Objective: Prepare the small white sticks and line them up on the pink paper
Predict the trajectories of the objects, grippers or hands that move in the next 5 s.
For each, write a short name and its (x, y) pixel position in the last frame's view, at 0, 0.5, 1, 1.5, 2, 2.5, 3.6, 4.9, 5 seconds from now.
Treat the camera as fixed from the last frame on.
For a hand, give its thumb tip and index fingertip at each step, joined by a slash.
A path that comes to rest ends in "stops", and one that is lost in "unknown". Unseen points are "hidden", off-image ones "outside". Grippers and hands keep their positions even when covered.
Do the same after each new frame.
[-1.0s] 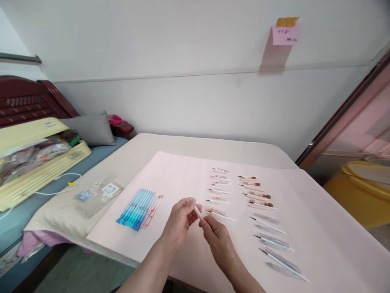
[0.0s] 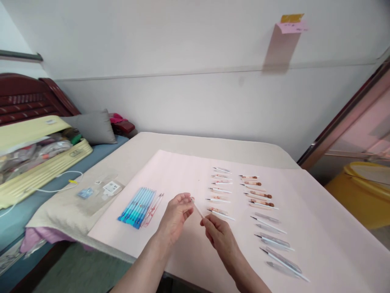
white and pink pen: (200, 214) (200, 213) (200, 214) (200, 214) (200, 215) (200, 213) (205, 210) (210, 223) (209, 223)
left hand: (194, 202)/(191, 196) (194, 202)/(191, 196) (195, 202)/(192, 196) (194, 202)/(192, 196) (194, 202)/(192, 195) (196, 204)/(194, 196) (187, 198)/(186, 200) (213, 223)/(213, 224) (213, 221)/(212, 221)
right hand: (204, 218)/(203, 227) (205, 218)/(203, 227) (204, 218)/(202, 227) (204, 217)/(202, 227) (203, 219)/(202, 228) (204, 218)/(202, 228) (212, 214)/(206, 209) (210, 215)/(212, 220) (210, 216)/(210, 221)

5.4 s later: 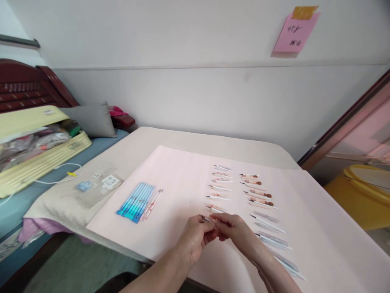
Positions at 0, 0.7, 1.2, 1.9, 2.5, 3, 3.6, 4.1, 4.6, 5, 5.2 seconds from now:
white and pink pen: (211, 222) (215, 225) (212, 245) (212, 222) (213, 222) (212, 222) (212, 224) (212, 222) (213, 223) (215, 223) (217, 222)
left hand: (219, 224)/(218, 225) (202, 213)/(197, 208) (203, 221)/(205, 223) (199, 216)/(198, 214) (200, 219)/(198, 217) stops
right hand: (214, 221)/(208, 223) (218, 224)/(214, 218) (226, 258)/(217, 238) (226, 229)/(217, 226) (229, 231)/(220, 229) (227, 225)/(220, 225) (228, 229)/(219, 225) (228, 230)/(218, 225) (230, 228)/(219, 223) (228, 221)/(222, 214) (242, 206)/(236, 202)

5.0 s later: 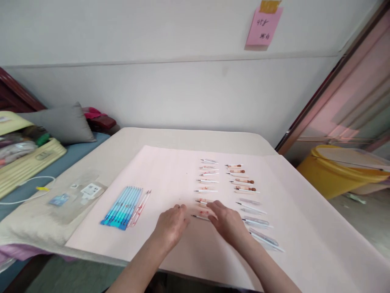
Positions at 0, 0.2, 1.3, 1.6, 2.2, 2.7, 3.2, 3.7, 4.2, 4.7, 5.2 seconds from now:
white and pink pen: (141, 208) (141, 208) (144, 202) (151, 198) (157, 218) (189, 207) (188, 212) (188, 207) stops
left hand: (188, 217)/(186, 214) (187, 217)/(185, 214) (162, 204)/(159, 198) (168, 209)/(165, 202) (160, 204)/(163, 194) (185, 197)/(189, 196) (183, 197)/(182, 202) (181, 198)/(179, 192) (180, 194)/(180, 192) (182, 197)/(181, 192) (184, 200)/(183, 193)
right hand: (215, 213)/(209, 207) (227, 196)/(222, 193) (194, 228)/(189, 226) (195, 227)/(190, 227) (193, 226)/(188, 228) (195, 207)/(193, 220) (190, 213)/(191, 225) (192, 213)/(193, 224) stops

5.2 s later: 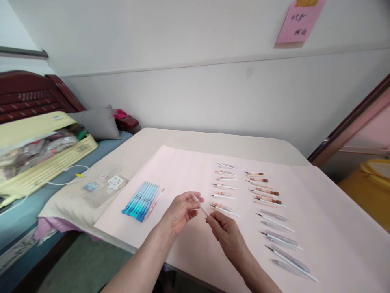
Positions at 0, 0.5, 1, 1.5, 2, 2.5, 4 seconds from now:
left hand: (201, 201)/(200, 195) (196, 195)/(194, 199) (180, 186)/(180, 191) (182, 188)/(183, 192) (187, 190)/(187, 195) (189, 193)/(190, 198) (187, 194)/(188, 197)
right hand: (208, 216)/(212, 228) (208, 216)/(214, 230) (210, 217)/(216, 230) (209, 218)/(216, 232) (208, 218)/(203, 217) (217, 225)/(206, 212) (220, 225)/(210, 218)

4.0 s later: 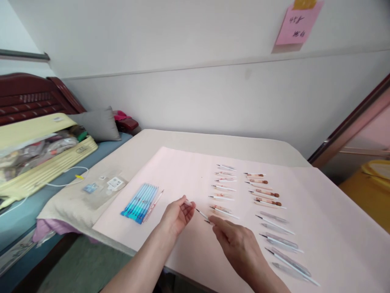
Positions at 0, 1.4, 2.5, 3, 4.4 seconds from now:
white and pink pen: (205, 217) (211, 220) (215, 231) (233, 246) (217, 242)
left hand: (186, 195)/(187, 199) (212, 218)/(210, 215) (217, 226)/(212, 224) (224, 237)/(218, 235) (178, 202)/(178, 197)
right hand: (219, 227)/(209, 220) (217, 211)/(215, 211) (222, 228)/(218, 230) (239, 240)/(237, 241) (226, 233)/(227, 237)

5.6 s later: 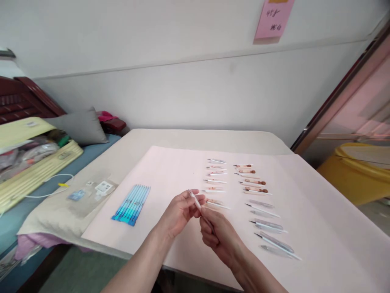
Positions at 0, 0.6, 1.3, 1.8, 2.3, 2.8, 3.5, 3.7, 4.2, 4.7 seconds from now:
left hand: (196, 198)/(198, 193) (193, 196)/(192, 201) (194, 198)/(191, 190) (193, 197)/(190, 190) (192, 196)/(190, 191) (196, 201)/(194, 193) (193, 197)/(191, 201) (192, 196)/(192, 200) (193, 198)/(195, 194) (182, 190)/(181, 194)
right hand: (204, 206)/(201, 219) (199, 212)/(198, 223) (203, 212)/(201, 221) (201, 212)/(200, 222) (201, 212)/(202, 223) (201, 211)/(197, 212) (201, 212)/(196, 215) (202, 212)/(197, 217) (203, 212)/(198, 216) (202, 213)/(196, 214)

